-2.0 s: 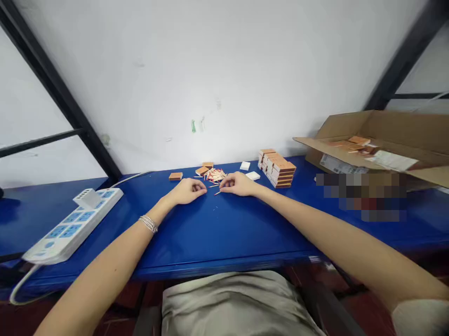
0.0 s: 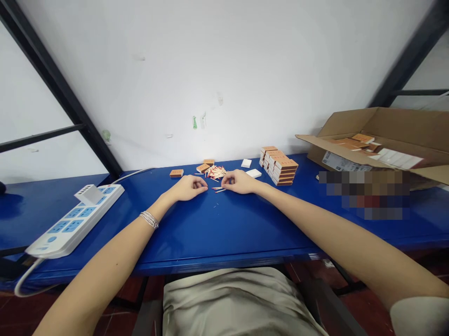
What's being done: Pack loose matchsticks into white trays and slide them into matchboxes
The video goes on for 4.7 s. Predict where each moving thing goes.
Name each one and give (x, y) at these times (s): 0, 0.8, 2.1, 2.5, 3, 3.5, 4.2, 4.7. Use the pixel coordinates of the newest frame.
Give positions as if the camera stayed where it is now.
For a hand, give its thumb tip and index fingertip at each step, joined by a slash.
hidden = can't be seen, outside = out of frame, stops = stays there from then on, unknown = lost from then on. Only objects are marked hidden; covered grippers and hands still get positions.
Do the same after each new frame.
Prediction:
right hand: (224, 186)/(222, 187) (222, 180)/(220, 183) (224, 176)/(222, 174) stops

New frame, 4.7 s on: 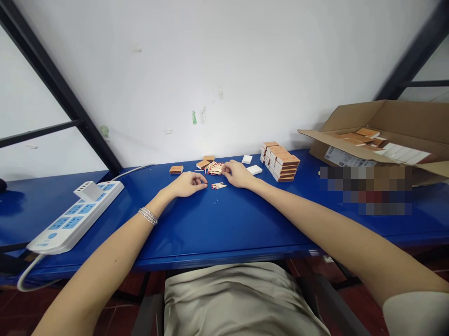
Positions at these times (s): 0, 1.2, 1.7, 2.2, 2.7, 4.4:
right hand: (226, 173)/(223, 173) (220, 173)/(219, 174) (222, 172)/(221, 173) (223, 178)/(221, 179) (223, 173)/(220, 174) (223, 182)/(221, 184)

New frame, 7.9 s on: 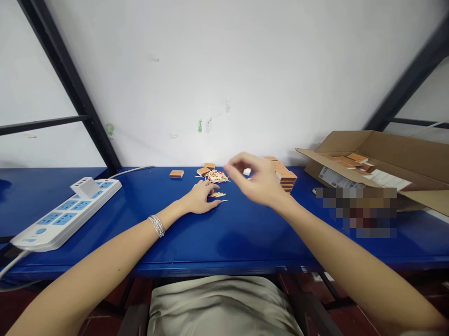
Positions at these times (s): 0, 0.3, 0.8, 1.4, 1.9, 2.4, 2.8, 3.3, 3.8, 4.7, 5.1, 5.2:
red-tipped matchstick: hidden hidden (226, 179) (231, 171) (224, 181) (221, 184) (219, 189) (219, 189) (219, 188) hidden hidden hidden
right hand: (223, 175)/(222, 173) (226, 181)/(227, 178) (228, 177)/(226, 178) (234, 171)/(230, 169) (227, 181)/(224, 180) (226, 185)/(222, 185) (226, 189)/(221, 190) (226, 189)/(222, 190) (226, 187)/(223, 189) (226, 177)/(226, 186) (224, 182)/(225, 184) (225, 183)/(224, 184)

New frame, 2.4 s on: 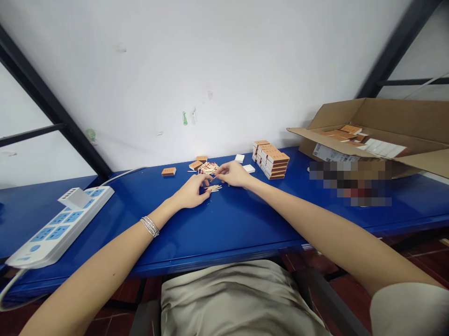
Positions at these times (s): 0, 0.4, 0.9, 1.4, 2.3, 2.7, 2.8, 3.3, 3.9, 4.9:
left hand: (210, 191)/(214, 182) (210, 191)/(213, 181) (210, 191)/(213, 182) (210, 191)/(213, 182) (210, 192)/(214, 182) (210, 192)/(214, 182) (210, 191)/(214, 178) (215, 190)/(216, 167) (216, 190)/(216, 167) (215, 190)/(214, 169)
right hand: (219, 176)/(215, 177) (220, 180)/(215, 181) (220, 180)/(216, 182) (219, 178)/(217, 181) (218, 169)/(220, 177) (217, 173)/(218, 176) (218, 174)/(218, 176) (216, 170)/(215, 172) (214, 174)/(214, 174) (306, 174)/(314, 157)

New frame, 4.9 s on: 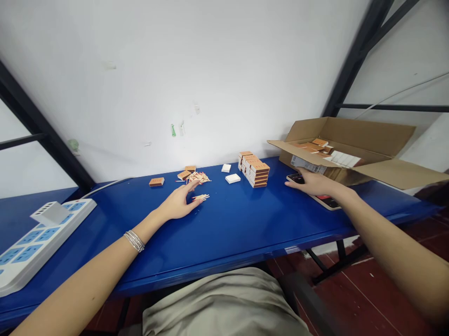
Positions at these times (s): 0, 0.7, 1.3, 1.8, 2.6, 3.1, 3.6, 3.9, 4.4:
smartphone: (317, 194) (310, 188) (311, 188) (311, 188) (316, 188) (317, 189) (333, 199) hidden hidden
right hand: (286, 182)/(292, 167) (304, 197)/(306, 182) (304, 195)/(308, 181) (304, 196)/(307, 183) (308, 194)/(317, 182) (308, 194)/(320, 186) (271, 184)/(274, 180) (203, 188)/(205, 185) (204, 186)/(203, 188)

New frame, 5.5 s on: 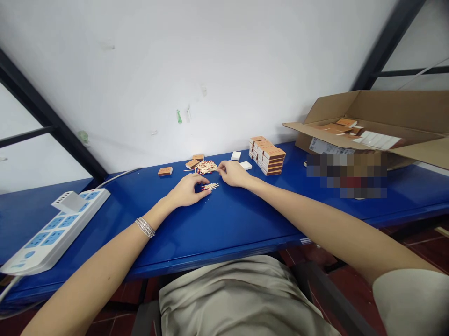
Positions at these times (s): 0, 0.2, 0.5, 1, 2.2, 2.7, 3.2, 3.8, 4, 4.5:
red-tipped matchstick: (217, 170) (217, 170) (217, 169) (217, 168) (210, 177) hidden hidden hidden hidden hidden
right hand: (221, 171)/(218, 172) (221, 169)/(218, 172) (220, 169)/(218, 172) (218, 169)/(219, 173) (217, 178)/(216, 179) (215, 176)/(212, 174) (213, 170)/(212, 172) (214, 180)/(210, 182) (219, 178)/(215, 179) (222, 176)/(219, 179)

